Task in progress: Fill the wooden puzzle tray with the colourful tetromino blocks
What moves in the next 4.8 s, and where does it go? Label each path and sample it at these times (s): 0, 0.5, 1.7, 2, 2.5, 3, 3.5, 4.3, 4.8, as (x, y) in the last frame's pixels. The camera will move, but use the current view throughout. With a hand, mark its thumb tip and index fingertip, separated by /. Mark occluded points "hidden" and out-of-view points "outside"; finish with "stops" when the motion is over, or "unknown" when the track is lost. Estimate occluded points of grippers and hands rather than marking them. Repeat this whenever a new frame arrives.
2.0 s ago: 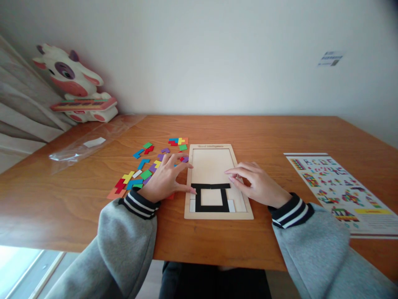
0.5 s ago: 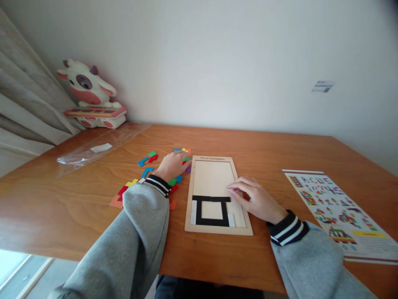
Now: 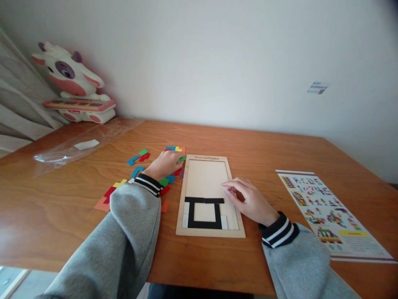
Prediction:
green square block: (182, 159) (182, 160) (200, 214) stops
green square block: (164, 182) (164, 182) (164, 182) (164, 182) (164, 182) (164, 182) hidden hidden (218, 235)
left hand: (180, 161)/(185, 159) (184, 163)/(184, 159) (194, 187)/(201, 181) (194, 188)/(202, 185) (186, 186)/(193, 182) (132, 203)/(134, 196) (166, 183)/(164, 181) (204, 230)/(209, 228) (209, 250)/(223, 251)
right hand: (228, 192)/(222, 188) (231, 188)/(225, 183) (201, 213)/(202, 213) (198, 216)/(199, 211) (205, 203)/(205, 201) (241, 216)/(238, 209) (245, 216)/(241, 208) (239, 227)/(235, 217) (223, 234)/(216, 223)

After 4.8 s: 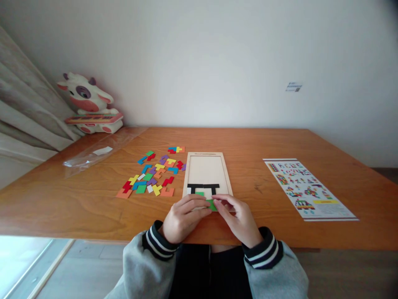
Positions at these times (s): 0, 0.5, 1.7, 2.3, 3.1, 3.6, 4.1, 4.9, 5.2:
green square block: (213, 205) (209, 195) (207, 198) stops
small white rectangular block: (150, 189) (150, 189) (150, 189) (150, 189) (150, 189) hidden hidden hidden (203, 184)
left hand: (205, 212)/(215, 211) (200, 208)/(204, 198) (199, 208)/(203, 201) (199, 208)/(203, 203) (148, 194)/(150, 185) (151, 196)/(155, 191) (140, 178)/(141, 177) (196, 182)/(198, 175) (165, 176)/(167, 171)
right hand: (215, 203)/(211, 198) (210, 192)/(208, 190) (223, 204)/(220, 194) (224, 206)/(217, 196) (222, 209)/(220, 197) (222, 209)/(221, 197) (222, 210)/(221, 198) (196, 179)/(194, 179) (203, 183)/(201, 182)

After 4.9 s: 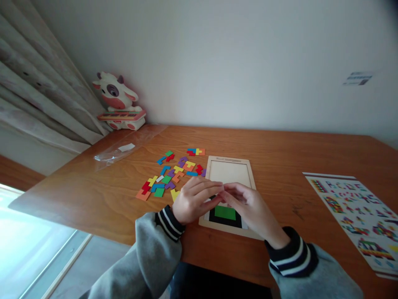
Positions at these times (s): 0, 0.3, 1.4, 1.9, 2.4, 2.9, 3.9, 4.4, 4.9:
small white rectangular block: hidden (226, 196) (220, 203) stops
small white rectangular block: (160, 179) hidden hidden hidden hidden (231, 200) (231, 205) stops
left hand: (222, 197)/(225, 190) (184, 182)/(187, 177) (163, 179)/(163, 177) (166, 179)/(164, 172) (219, 188)/(214, 181) (218, 187)/(223, 187) (213, 201)/(226, 199) (214, 202)/(225, 202) (214, 204)/(226, 204)
right hand: (222, 194)/(218, 191) (228, 196)/(225, 194) (225, 213)/(220, 200) (244, 198)/(241, 191) (232, 188)/(227, 180) (237, 201)/(232, 199) (239, 214)/(230, 196) (240, 215)/(234, 196) (234, 226)/(233, 202)

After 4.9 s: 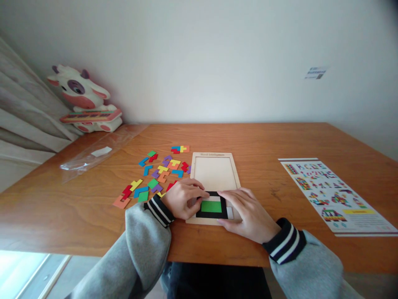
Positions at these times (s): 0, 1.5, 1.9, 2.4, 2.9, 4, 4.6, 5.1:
purple puzzle block: (188, 169) (188, 171) (189, 173) (189, 172) hidden (201, 179) (199, 189) (200, 188)
left hand: (200, 199)/(211, 198) (189, 175)/(192, 168) (187, 175)/(192, 169) (189, 175)/(193, 171) (197, 178)/(201, 177) (201, 186)/(203, 176) (193, 176)/(199, 174) (164, 164)/(163, 161)
right hand: (221, 218)/(218, 194) (236, 177)/(234, 166) (239, 175)/(239, 163) (239, 175)/(239, 162) (221, 178)/(219, 174) (201, 177)/(201, 175) (199, 186)/(199, 186) (204, 179)/(201, 181)

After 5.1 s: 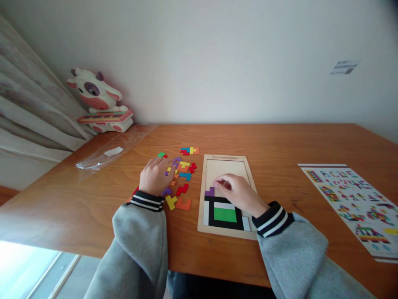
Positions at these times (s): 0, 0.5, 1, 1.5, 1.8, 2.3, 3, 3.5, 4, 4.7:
purple puzzle block: (165, 174) (164, 173) (192, 162) (232, 178) (235, 176) (234, 178) (241, 176) (243, 184) (241, 182) (245, 187)
left hand: (174, 166)/(173, 162) (166, 176)/(170, 169) (190, 165)/(189, 159) (225, 181)/(226, 179) (226, 182)/(227, 177) (227, 185)/(226, 175) (226, 183)/(226, 179) (231, 204)/(236, 197) (238, 234)/(246, 227) (236, 229)/(246, 225)
right hand: (216, 184)/(212, 185) (240, 169)/(238, 170) (242, 170)/(239, 169) (230, 182)/(227, 181) (234, 179)/(237, 180) (233, 180)/(236, 178) (235, 182)/(244, 182) (240, 184)/(234, 186) (242, 182)/(233, 184) (240, 191)/(231, 192)

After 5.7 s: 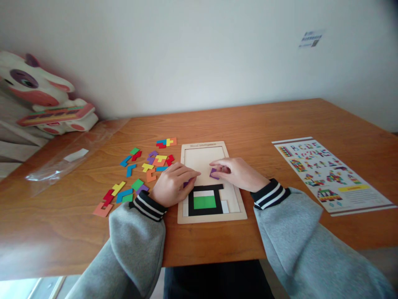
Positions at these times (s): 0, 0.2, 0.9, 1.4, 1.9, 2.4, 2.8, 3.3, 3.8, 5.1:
left hand: (195, 179)/(202, 176) (195, 179)/(202, 175) (195, 180)/(201, 178) (196, 180)/(201, 179) (195, 183)/(204, 181) (196, 195)/(211, 192) (196, 188)/(207, 183) (182, 167)/(188, 158) (153, 171)/(158, 161) (151, 174)/(149, 173)
right hand: (211, 173)/(209, 170) (212, 172)/(209, 167) (212, 180)/(209, 173) (212, 180)/(212, 176) (212, 180)/(213, 176) (212, 180)/(213, 176) (211, 175)/(212, 175) (214, 161)/(213, 164) (215, 161)/(216, 162) (215, 163)/(212, 161)

